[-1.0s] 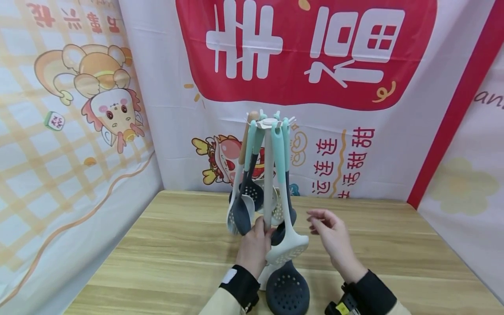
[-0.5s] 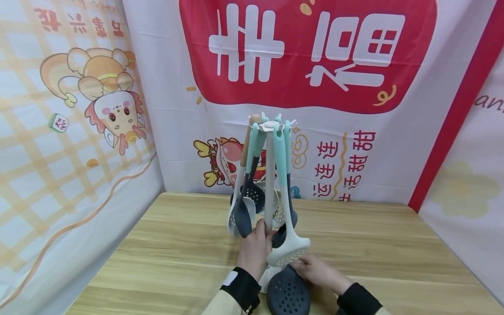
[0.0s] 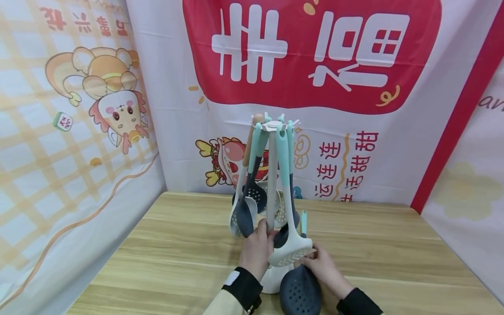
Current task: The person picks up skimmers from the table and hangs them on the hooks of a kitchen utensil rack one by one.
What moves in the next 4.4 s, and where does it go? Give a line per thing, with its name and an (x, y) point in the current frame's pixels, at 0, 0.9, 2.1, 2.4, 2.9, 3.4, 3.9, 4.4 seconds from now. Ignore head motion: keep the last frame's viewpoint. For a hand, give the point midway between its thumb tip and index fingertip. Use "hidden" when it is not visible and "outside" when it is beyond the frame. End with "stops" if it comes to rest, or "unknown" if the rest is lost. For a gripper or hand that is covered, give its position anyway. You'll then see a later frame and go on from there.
dark gray skimmer with mint handle: (300, 287) (324, 249) (336, 236) (315, 246) (285, 267) (285, 271) stops
right hand: (300, 250) (323, 211) (339, 190) (316, 196) (277, 218) (274, 221) stops

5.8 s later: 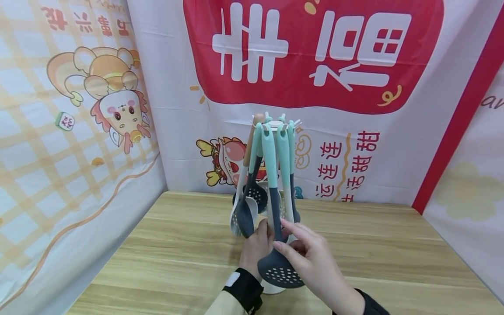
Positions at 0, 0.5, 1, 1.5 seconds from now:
dark gray skimmer with mint handle: (279, 266) (277, 267) (273, 272) (268, 265)
right hand: (271, 232) (269, 238) (265, 240) (263, 239)

